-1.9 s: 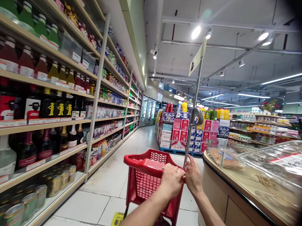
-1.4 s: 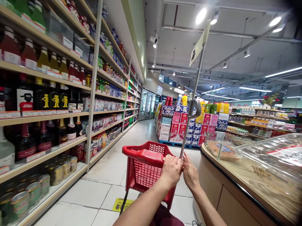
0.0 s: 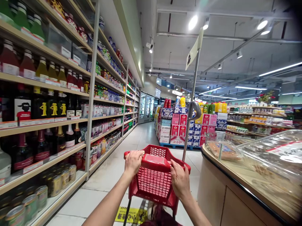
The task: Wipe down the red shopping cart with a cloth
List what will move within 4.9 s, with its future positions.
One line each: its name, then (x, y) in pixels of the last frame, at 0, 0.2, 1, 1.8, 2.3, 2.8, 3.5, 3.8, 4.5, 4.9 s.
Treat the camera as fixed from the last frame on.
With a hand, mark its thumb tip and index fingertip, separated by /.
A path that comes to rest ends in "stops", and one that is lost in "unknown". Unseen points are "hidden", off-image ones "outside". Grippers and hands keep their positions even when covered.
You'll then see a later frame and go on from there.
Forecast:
small white cloth: (142, 154) (170, 163) (169, 162) (151, 158) (163, 160) (165, 161) (186, 163) (175, 163) (167, 158) (171, 160)
left hand: (146, 155)/(149, 154) (166, 163)/(169, 162) (166, 163)/(168, 161) (151, 169)/(148, 154) (154, 165)/(152, 156) (155, 165)/(152, 156) (154, 165)/(152, 156) (153, 164)/(151, 156) (155, 165)/(155, 156) (155, 166)/(154, 157)
right hand: (172, 169)/(169, 161) (173, 168)/(171, 161) (176, 169)/(174, 159) (155, 163)/(154, 158) (165, 166)/(163, 157) (167, 168)/(165, 160) (185, 164)/(181, 158) (179, 165)/(174, 157) (171, 161)/(167, 154) (177, 161)/(170, 152)

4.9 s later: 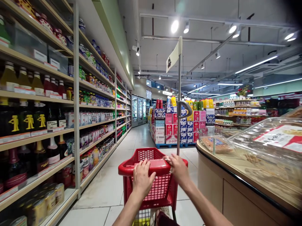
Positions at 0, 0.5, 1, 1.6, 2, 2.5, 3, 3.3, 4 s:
red shopping cart: (151, 180) (152, 182) (152, 181) (154, 178) (153, 179) (153, 178) (153, 179) (153, 177) (155, 165)
small white cloth: (169, 163) (165, 163) (158, 163) (173, 158) (161, 161) (170, 157) (164, 157) (161, 157) (156, 149)
left hand: (153, 173)/(151, 163) (154, 174)/(152, 163) (145, 171)/(141, 164) (149, 169)/(144, 163) (149, 171)/(146, 162) (146, 173)/(146, 163) (140, 169)/(135, 162) (142, 169)/(139, 163) (145, 161)/(142, 156)
right hand: (175, 163)/(167, 155) (169, 165)/(163, 158) (165, 168)/(159, 160) (173, 165)/(169, 157) (167, 166)/(161, 158) (168, 160)/(165, 154) unknown

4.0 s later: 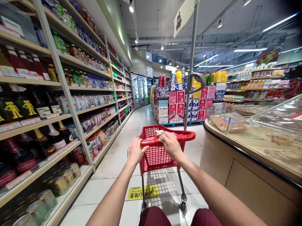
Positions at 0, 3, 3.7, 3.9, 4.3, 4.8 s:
small white cloth: (160, 134) (185, 123) (193, 129) (173, 140) (178, 142) (190, 155)
left hand: (147, 147)/(143, 141) (199, 163)/(204, 159) (156, 155)/(157, 146) (160, 160)/(161, 148) (165, 161)/(164, 149) (166, 162)/(165, 149)
right hand: (165, 140)/(160, 135) (187, 125)/(182, 122) (191, 133)/(188, 129) (182, 142)/(175, 139) (187, 146)/(181, 142) (196, 159)/(188, 154)

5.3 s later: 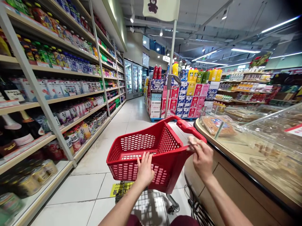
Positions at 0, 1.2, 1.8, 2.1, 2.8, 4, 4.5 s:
red shopping cart: (149, 156) (150, 158) (149, 159) (149, 157) (150, 160) (152, 159) (153, 162)
small white cloth: (193, 143) (153, 155) (151, 156) (149, 157) (130, 161) (119, 163) (130, 161)
left hand: (150, 172)/(152, 155) (142, 175)/(144, 158) (148, 164)/(148, 151) (144, 162)/(147, 155) (128, 167)/(131, 158) (119, 167)/(124, 159) (126, 167)/(130, 159)
right hand: (193, 154)/(189, 147) (159, 158)/(153, 152) (152, 159)/(153, 146) (161, 158)/(160, 150) (159, 165)/(159, 157) (163, 166)/(160, 158) (162, 167)/(159, 158)

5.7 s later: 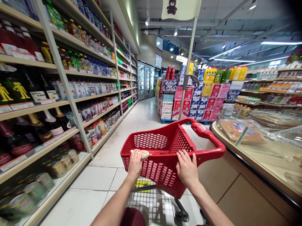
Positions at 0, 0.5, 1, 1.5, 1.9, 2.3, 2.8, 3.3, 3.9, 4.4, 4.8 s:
small white cloth: (144, 154) (155, 154) (167, 155) (187, 153) (195, 154) (170, 158) (155, 159) (138, 158) (144, 159) (158, 161) (163, 160)
left hand: (142, 159)/(147, 152) (150, 159)/(154, 152) (161, 159)/(165, 152) (180, 157)/(183, 151) (188, 157)/(192, 151) (161, 161)/(166, 154) (146, 161)/(152, 156) (133, 161)/(139, 155) (138, 163)/(143, 155) (147, 164)/(153, 156) (154, 163)/(160, 156)
right hand: (180, 161)/(177, 153) (181, 160)/(177, 152) (181, 157)/(178, 151) (197, 152)/(194, 146) (202, 153)/(199, 145) (179, 153)/(177, 149) (169, 161)/(167, 155) (171, 162)/(169, 156) (171, 163)/(168, 157) (176, 162)/(173, 156) (177, 163)/(173, 155)

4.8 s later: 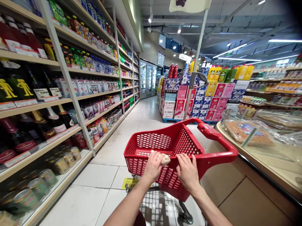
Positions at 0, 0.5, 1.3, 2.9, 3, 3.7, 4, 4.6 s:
small white cloth: (165, 160) (163, 159) (149, 156) hidden (145, 157) (165, 160) (163, 160) (148, 157)
left hand: (157, 162)/(162, 155) (154, 162)/(160, 156) (143, 160)/(147, 154) unknown
right hand: (180, 163)/(176, 155) (182, 164)/(177, 156) (180, 166)/(176, 156) (182, 167)/(176, 157) (181, 167)/(176, 157) (183, 167)/(177, 157) (182, 167)/(177, 157) (151, 159)/(148, 155)

